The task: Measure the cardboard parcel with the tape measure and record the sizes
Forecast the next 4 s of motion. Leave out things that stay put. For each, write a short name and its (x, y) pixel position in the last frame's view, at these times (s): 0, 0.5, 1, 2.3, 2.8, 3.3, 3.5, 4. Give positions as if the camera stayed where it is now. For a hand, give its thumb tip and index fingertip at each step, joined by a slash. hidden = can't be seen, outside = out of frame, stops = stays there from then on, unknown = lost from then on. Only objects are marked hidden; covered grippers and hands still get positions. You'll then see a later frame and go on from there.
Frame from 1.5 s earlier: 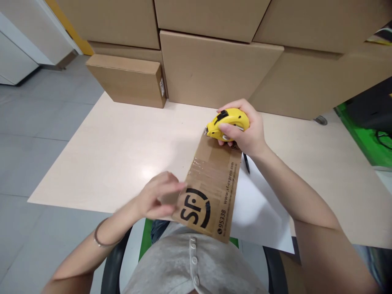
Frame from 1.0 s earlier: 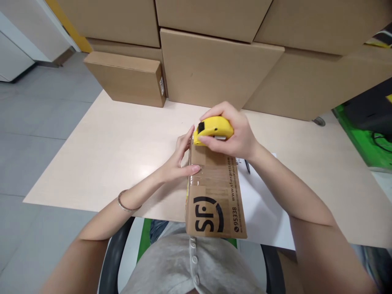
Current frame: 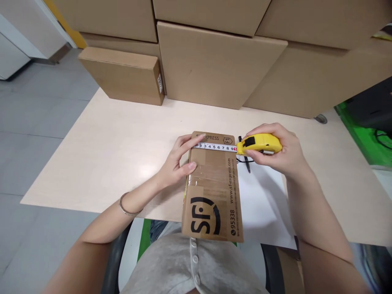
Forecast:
SF Express cardboard parcel: (213, 186) (211, 187) (196, 186) (192, 177) (198, 178) stops
yellow tape measure: (261, 145) (262, 144) (213, 133) (194, 182) (196, 185) stops
black pen: (245, 155) (245, 155) (245, 155) (245, 155) (244, 154) (250, 154) (254, 147) (269, 145)
left hand: (196, 167)/(203, 136) (194, 168)/(193, 128) (178, 162)/(179, 128) (195, 155)/(200, 153) (201, 146)/(214, 147) stops
right hand: (242, 151)/(247, 139) (243, 151)/(247, 139) (196, 142)/(196, 127) (187, 207)/(181, 173) (240, 156)/(254, 164) (244, 156)/(255, 161) (248, 149)/(251, 155) (250, 143)/(243, 156)

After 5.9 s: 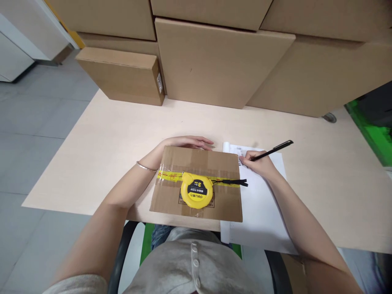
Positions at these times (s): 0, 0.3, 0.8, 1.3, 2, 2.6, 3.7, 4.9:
left hand: (208, 147)/(218, 145) (209, 147)/(218, 146) (209, 147)/(217, 146) (207, 146)/(216, 146) (208, 146)/(217, 146) (207, 148)/(217, 147) (204, 153)/(213, 150) (201, 157)/(211, 151)

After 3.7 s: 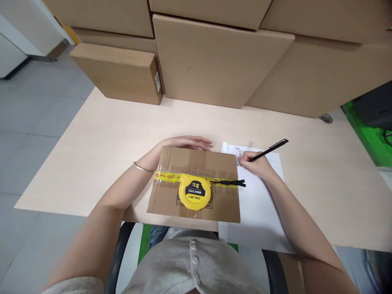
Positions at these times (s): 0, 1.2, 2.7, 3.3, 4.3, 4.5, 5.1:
yellow tape measure: (194, 191) (194, 191) (193, 183) (185, 170) (262, 179) (265, 176) (236, 174)
black pen: (266, 151) (266, 147) (234, 156) stops
left hand: (202, 154)/(212, 150) (200, 157)/(209, 152) (160, 184)/(163, 146) (159, 182)/(161, 153) (157, 180)/(168, 161) (151, 177)/(158, 154) (159, 180)/(166, 156)
right hand: (236, 159)/(250, 164) (238, 155)/(250, 164) (185, 190)/(173, 178) (173, 176)/(168, 168) (254, 179)/(244, 172) (254, 176)/(242, 167) (228, 176)/(215, 166)

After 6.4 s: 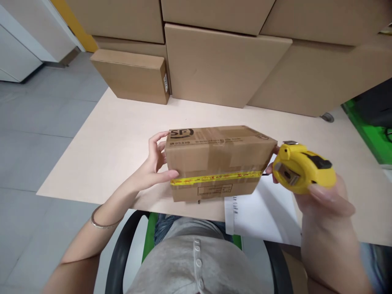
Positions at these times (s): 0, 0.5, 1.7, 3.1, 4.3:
SF Express cardboard parcel: (217, 162) (215, 165) (215, 163) (201, 161) (207, 178)
yellow tape measure: (303, 169) (279, 146) (295, 167) (207, 139) (204, 124)
left hand: (176, 176)/(170, 133) (174, 190)/(172, 147) (174, 189)/(176, 156) (177, 194)/(166, 146) (193, 154)/(197, 124)
right hand: (303, 178)/(287, 153) (257, 150)/(269, 137) (280, 173)/(282, 163) (197, 160)/(198, 140) (198, 140)/(191, 116)

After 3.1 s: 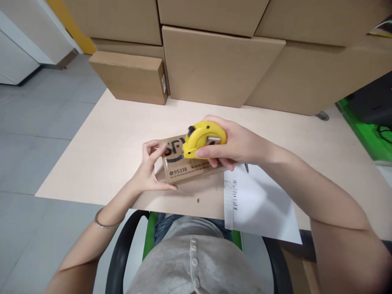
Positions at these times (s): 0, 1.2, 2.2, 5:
SF Express cardboard parcel: (199, 159) (205, 176) (205, 170) hidden
yellow tape measure: (205, 139) (203, 123) (254, 136) (203, 177)
black pen: (247, 167) (247, 167) (247, 167) (258, 141)
left hand: (176, 192)/(165, 145) (191, 152)/(195, 124) (190, 151)/(201, 133) unknown
right hand: (195, 157)/(196, 138) (196, 138)/(189, 116) (243, 149)/(241, 126) (247, 143)/(252, 149)

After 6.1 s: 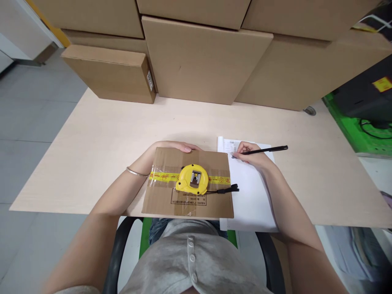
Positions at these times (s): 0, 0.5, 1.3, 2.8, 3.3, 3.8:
left hand: (193, 153)/(202, 156) (194, 153)/(204, 157) (193, 153)/(204, 156) (193, 153)/(204, 157) (185, 154)/(199, 150) (192, 153)/(204, 154)

